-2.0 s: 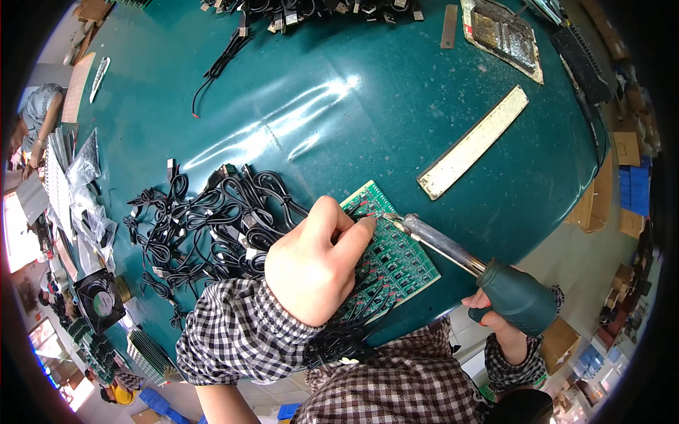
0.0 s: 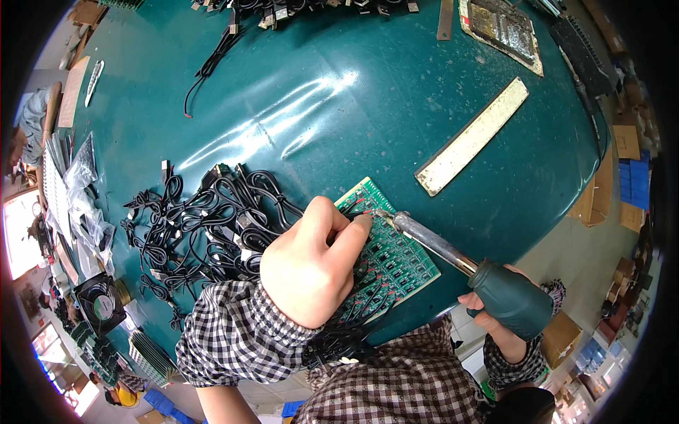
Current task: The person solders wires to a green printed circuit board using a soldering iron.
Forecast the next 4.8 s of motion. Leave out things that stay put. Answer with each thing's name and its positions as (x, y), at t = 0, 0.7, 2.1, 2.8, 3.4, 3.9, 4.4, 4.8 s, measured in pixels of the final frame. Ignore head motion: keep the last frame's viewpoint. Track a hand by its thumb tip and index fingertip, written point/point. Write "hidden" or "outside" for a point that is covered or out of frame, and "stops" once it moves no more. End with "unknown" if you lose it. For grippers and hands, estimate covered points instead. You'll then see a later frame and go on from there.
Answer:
left hand: (334, 240)/(366, 218) (334, 241)/(366, 219) (336, 251)/(369, 224) (355, 262)/(371, 223) stops

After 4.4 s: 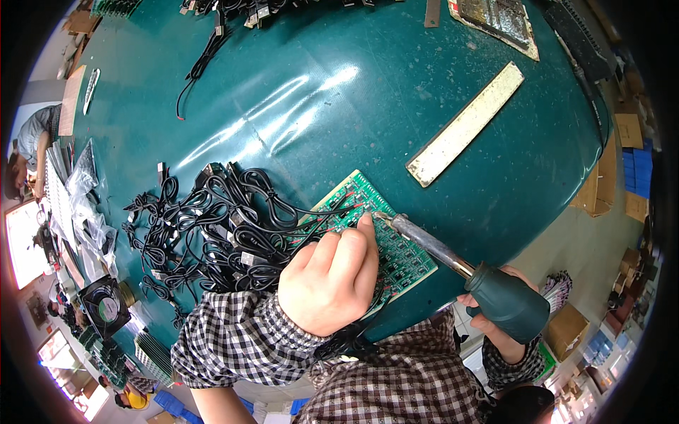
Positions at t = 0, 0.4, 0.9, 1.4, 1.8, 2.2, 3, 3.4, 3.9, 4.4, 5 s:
green soldering gun: (485, 282) (491, 281) (539, 216) (541, 188) (540, 185) (543, 198) (545, 207) (546, 206) (547, 205) (454, 222) (463, 205)
coiled black USB cable: hidden hidden hidden (148, 206) (164, 164) (136, 126) (395, 132) stops
coiled black USB cable: hidden hidden hidden (150, 212) (168, 167) (153, 150) (349, 169) (239, 141) (371, 231) (402, 275) (397, 288)
left hand: (350, 256)/(367, 213) (350, 256)/(367, 215) (354, 253)/(364, 213) (167, 203)/(153, 182) (177, 168)/(165, 156) (133, 177)/(118, 160) (352, 179)/(355, 160) (232, 169)/(235, 153) (350, 247)/(364, 235) (373, 308)/(391, 283) (365, 297)/(385, 301)
right hand: (454, 325)/(468, 286) (459, 325)/(471, 288) (550, 244)/(510, 212) (550, 206)/(518, 188) (547, 202)/(516, 183) (550, 221)/(516, 195) (555, 241)/(514, 211) (557, 241)/(513, 208) (560, 239)/(516, 206) (401, 273)/(407, 241) (409, 279)/(421, 223)

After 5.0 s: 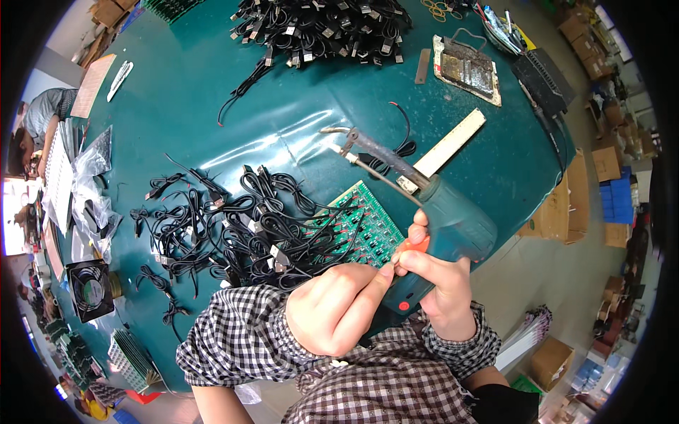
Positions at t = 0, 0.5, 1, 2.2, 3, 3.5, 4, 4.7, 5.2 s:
green soldering gun: (439, 201) (454, 220) (467, 220) (495, 260) (477, 281) (474, 282) (474, 283) (467, 284) (463, 285)
coiled black USB cable: (393, 265) (387, 263) (383, 259) (362, 221) (361, 218) stops
left hand: (366, 276)/(386, 268) (366, 273)/(377, 260) (357, 284)/(376, 254) (354, 253)/(367, 219) (348, 250)/(366, 219) (342, 241)/(365, 218) (344, 233)/(367, 218) unknown
right hand: (401, 258)/(409, 219) (397, 262)/(420, 225) (421, 260)/(437, 224) (489, 289)/(468, 278) (448, 315)/(451, 294) (445, 319)/(450, 299) (444, 320)/(449, 300) (440, 323)/(450, 294) (436, 323)/(447, 292)

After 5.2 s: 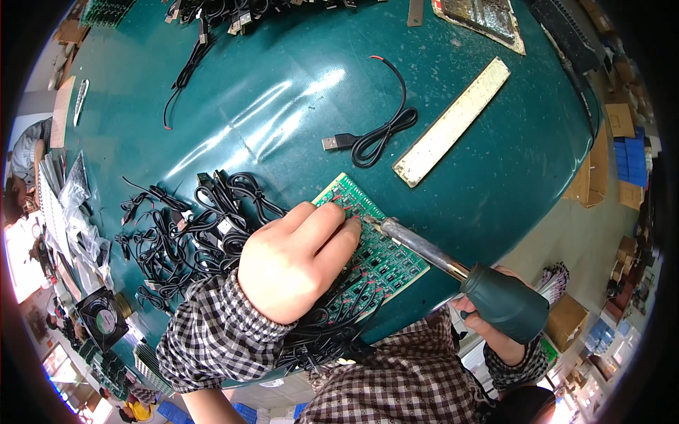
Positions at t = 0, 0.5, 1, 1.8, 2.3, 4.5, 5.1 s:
green soldering gun: (480, 283) (478, 284) (482, 283) (503, 266) (504, 264) (476, 284) (482, 282)
coiled black USB cable: (349, 216) (349, 216) (352, 218) (356, 222) (363, 224) stops
right hand: (446, 327)/(460, 290) (445, 327)/(460, 289) (448, 327)/(462, 289) (489, 306)/(470, 275) (489, 301)/(473, 274) (446, 327)/(455, 297) (448, 322)/(457, 300)

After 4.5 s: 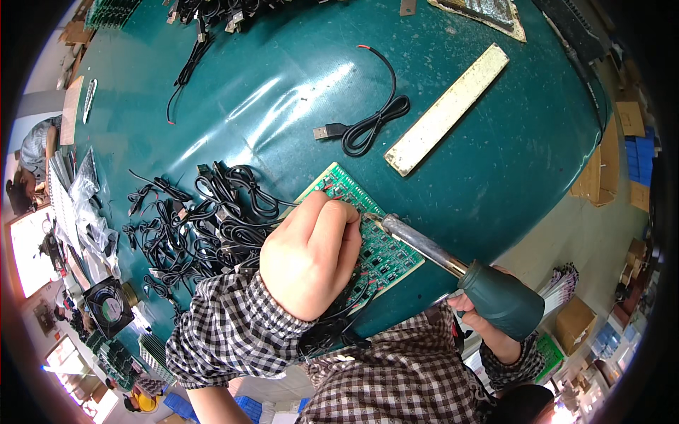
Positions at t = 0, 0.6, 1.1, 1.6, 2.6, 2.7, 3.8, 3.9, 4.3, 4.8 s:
green soldering gun: (477, 280) (483, 278) (496, 272) (564, 188) (491, 185) (484, 194) (456, 230) (448, 229) (463, 223) (435, 292)
coiled black USB cable: (373, 123) (373, 123) (373, 123) (373, 123) (419, 290) (412, 295) (389, 280) (391, 277) (385, 276) (384, 284)
left hand: (346, 222)/(345, 218) (346, 222)/(345, 218) (344, 227)/(345, 219) (327, 205)/(326, 176) (406, 324)/(409, 314) (399, 329)/(398, 320) (372, 304)/(374, 299) (370, 303)/(375, 293) (368, 298)/(370, 295) (371, 298)/(366, 301)
right hand: (444, 323)/(456, 293) (447, 319)/(457, 297) (465, 313)/(467, 286) (573, 208)/(540, 183) (434, 290)/(445, 201) (424, 296)/(434, 215) (404, 285)/(418, 259) (400, 283)/(414, 258) (397, 275)/(416, 252) (402, 285)/(413, 289)

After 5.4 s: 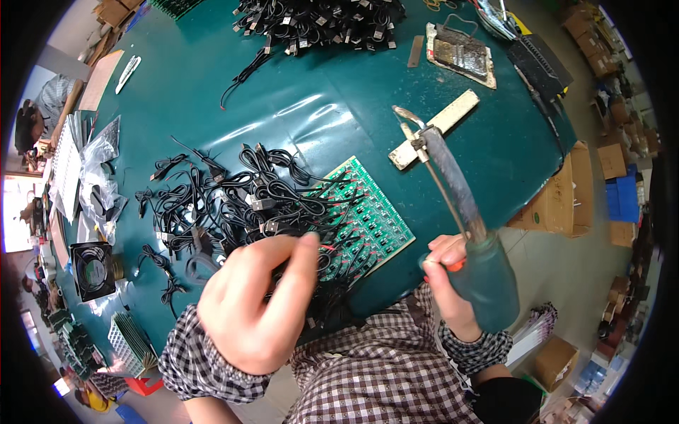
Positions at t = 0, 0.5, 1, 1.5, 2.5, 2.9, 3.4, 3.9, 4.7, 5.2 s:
green soldering gun: (484, 254) (495, 235) (485, 251) (469, 274) (464, 275) (464, 274) (484, 269) (529, 115) (485, 258) (482, 259)
coiled black USB cable: (310, 248) (351, 207) (354, 207) (356, 208) (356, 208) (356, 209) (358, 206) (344, 213) (358, 207) (358, 208)
left hand: (304, 274)/(317, 239) (342, 227)/(355, 202) (339, 232)/(360, 205) (340, 232)/(359, 206) (341, 233)/(359, 208) (339, 233)/(357, 208) (342, 232)/(361, 205) (332, 234)/(353, 207) (342, 236)/(353, 213) (341, 234)/(352, 211)
right hand: (417, 266)/(434, 255) (457, 265)/(468, 250) (480, 275)/(459, 262) (443, 311)/(452, 276) (438, 311)/(450, 275) (436, 310)/(449, 276) (448, 305)/(454, 284) (527, 135)/(530, 121) (464, 294)/(470, 262) (454, 292)/(462, 264)

